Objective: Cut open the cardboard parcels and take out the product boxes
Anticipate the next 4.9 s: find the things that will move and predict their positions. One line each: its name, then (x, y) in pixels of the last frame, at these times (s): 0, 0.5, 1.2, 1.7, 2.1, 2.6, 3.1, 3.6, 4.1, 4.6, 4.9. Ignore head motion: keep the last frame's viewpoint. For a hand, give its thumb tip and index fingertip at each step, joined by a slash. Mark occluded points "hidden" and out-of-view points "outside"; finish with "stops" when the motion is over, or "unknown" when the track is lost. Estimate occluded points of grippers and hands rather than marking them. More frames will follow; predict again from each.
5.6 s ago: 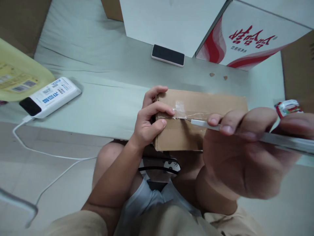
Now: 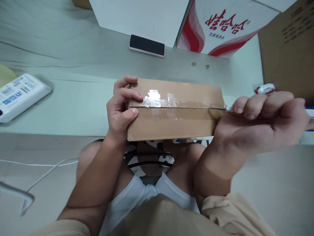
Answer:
brown cardboard parcel with green print: (176, 110) (172, 111) (175, 111) (175, 112) (170, 110) (134, 92) (155, 101) (164, 99) (157, 114) (159, 126) (161, 120)
white utility knife: hidden hidden (272, 113) (238, 99) (219, 91) (203, 85) hidden hidden hidden hidden hidden
left hand: (138, 126)/(133, 104) (141, 111)/(138, 100) (138, 104)/(126, 117) (129, 113)/(136, 96) (128, 103)/(123, 75) (79, 63)/(94, 70) (92, 82)/(92, 81) (69, 109)/(113, 88) (106, 93)/(101, 87) (110, 123)/(133, 123) (94, 136)/(114, 123)

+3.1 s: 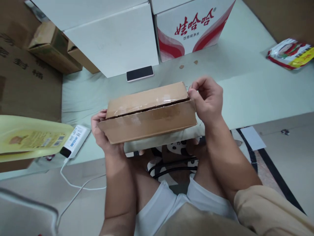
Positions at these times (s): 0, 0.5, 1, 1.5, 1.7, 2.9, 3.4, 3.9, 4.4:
brown cardboard parcel with green print: (149, 114) (149, 112) (144, 126) (153, 134) (150, 129) (152, 127) (150, 122) (150, 84) hidden
white Super Meal chocolate box: hidden (147, 122) (147, 122) (147, 122) (147, 122) (158, 126) (157, 117) (159, 64) (205, 69)
left hand: (102, 120)/(103, 119) (91, 141)/(113, 119) (109, 124)/(106, 121) (112, 142)/(133, 137) (104, 153)/(118, 141) (104, 152)/(114, 140) (65, 143)/(83, 124) (77, 133)/(90, 126) (54, 149)/(83, 132)
right hand: (187, 87)/(187, 93) (191, 107)/(166, 107) (196, 120)/(180, 138) (159, 132)/(159, 140) (166, 126)/(170, 138) (175, 128)/(162, 103) (175, 121)/(165, 108) (170, 87)/(174, 77) unknown

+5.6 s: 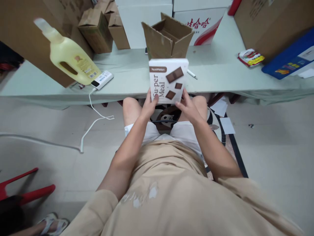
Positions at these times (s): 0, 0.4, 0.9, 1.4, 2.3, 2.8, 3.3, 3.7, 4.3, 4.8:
brown cardboard parcel with green print: (168, 41) (168, 41) (168, 41) (168, 41) (168, 41) (168, 41) (168, 41) (163, 44) (194, 26) (245, 6)
white Super Meal chocolate box: (168, 81) (165, 47) (195, 78) (227, 55) (227, 55) (227, 55) hidden hidden hidden hidden
right hand: (173, 102)/(178, 85) (173, 77)/(177, 57) (199, 86)/(206, 81) (223, 79)/(227, 79) (220, 68)/(222, 67) (211, 66)/(216, 63) (196, 80)/(200, 78) (180, 38)/(180, 45) (215, 48)/(208, 47) (266, 14)/(256, 11)

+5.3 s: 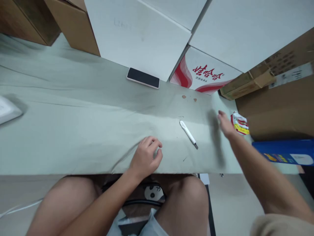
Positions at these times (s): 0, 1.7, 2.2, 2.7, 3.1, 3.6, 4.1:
white utility knife: (188, 134) (86, 64) (178, 164) (130, 153) (175, 143) (222, 146) (194, 133)
plain brown cardboard parcel: (75, 26) outside (34, 92) (79, 92) (133, 106) (159, 130) (153, 131)
left hand: (157, 149)/(161, 150) (100, 147)/(102, 147) (25, 134)/(13, 121) outside (69, 118)/(73, 109) (131, 156)/(113, 130) (128, 141)/(112, 131)
right hand: (214, 117)/(213, 113) (80, 74)/(71, 58) (181, 154)/(169, 147) (118, 151)/(110, 137) (171, 137)/(166, 134) (254, 122)/(244, 140) (231, 108)/(186, 124)

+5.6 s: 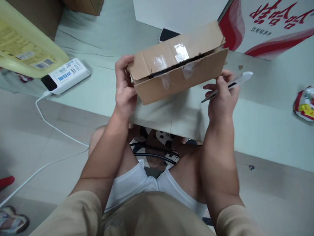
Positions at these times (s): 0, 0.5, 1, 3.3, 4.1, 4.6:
plain brown cardboard parcel: hidden (180, 100) (171, 94) hidden (143, 46) (167, 58)
white and teal product box: hidden (174, 100) (174, 100) hidden (215, 82) (212, 78)

